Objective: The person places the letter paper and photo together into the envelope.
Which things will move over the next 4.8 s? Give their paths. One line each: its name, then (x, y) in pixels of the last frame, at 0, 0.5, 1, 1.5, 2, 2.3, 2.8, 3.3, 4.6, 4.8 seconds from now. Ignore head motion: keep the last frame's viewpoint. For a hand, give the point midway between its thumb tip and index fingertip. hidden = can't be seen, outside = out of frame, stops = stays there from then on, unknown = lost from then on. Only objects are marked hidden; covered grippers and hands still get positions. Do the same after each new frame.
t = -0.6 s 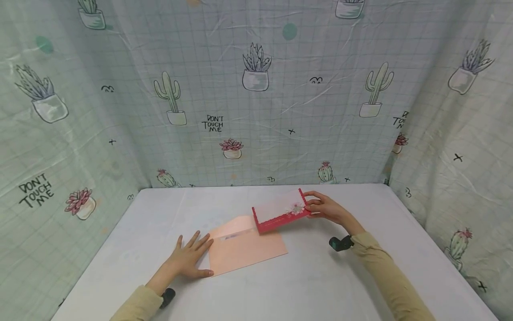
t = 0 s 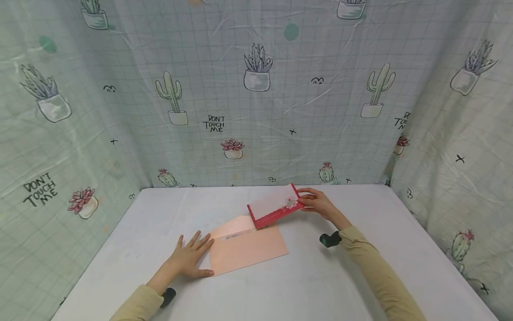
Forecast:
red-bordered letter paper: (275, 207) (279, 205) (286, 206) (286, 207) (286, 206) (284, 206) (281, 207) (277, 209) (261, 215) (257, 217)
right hand: (298, 196) (302, 195) (308, 197) (309, 198) (308, 198) (307, 198) (303, 198) (298, 197) (279, 203) (274, 205)

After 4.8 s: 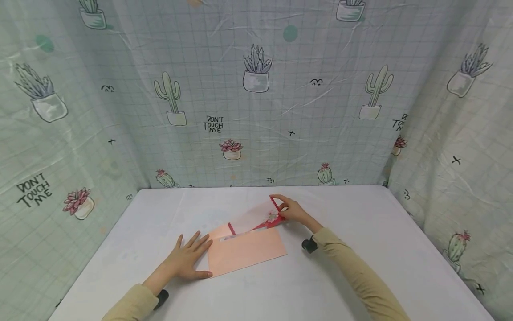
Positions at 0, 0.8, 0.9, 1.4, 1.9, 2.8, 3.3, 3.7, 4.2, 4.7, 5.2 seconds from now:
red-bordered letter paper: (256, 218) (249, 222) (248, 222) (244, 223) (242, 225) (242, 227) (242, 229) stops
right hand: (273, 206) (265, 208) (265, 208) (261, 207) (259, 209) (260, 215) (260, 218) (261, 221) (261, 223) (260, 224) (254, 228)

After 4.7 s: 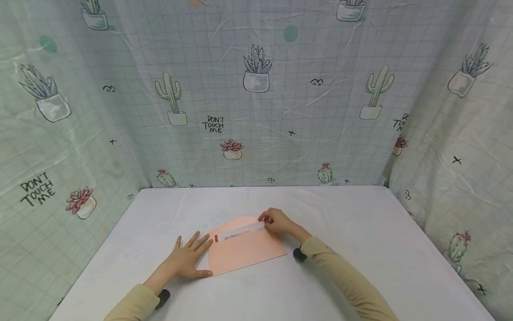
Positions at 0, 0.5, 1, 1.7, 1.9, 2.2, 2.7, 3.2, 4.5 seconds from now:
right hand: (261, 224) (255, 228) (243, 233) (240, 236) (240, 237) stops

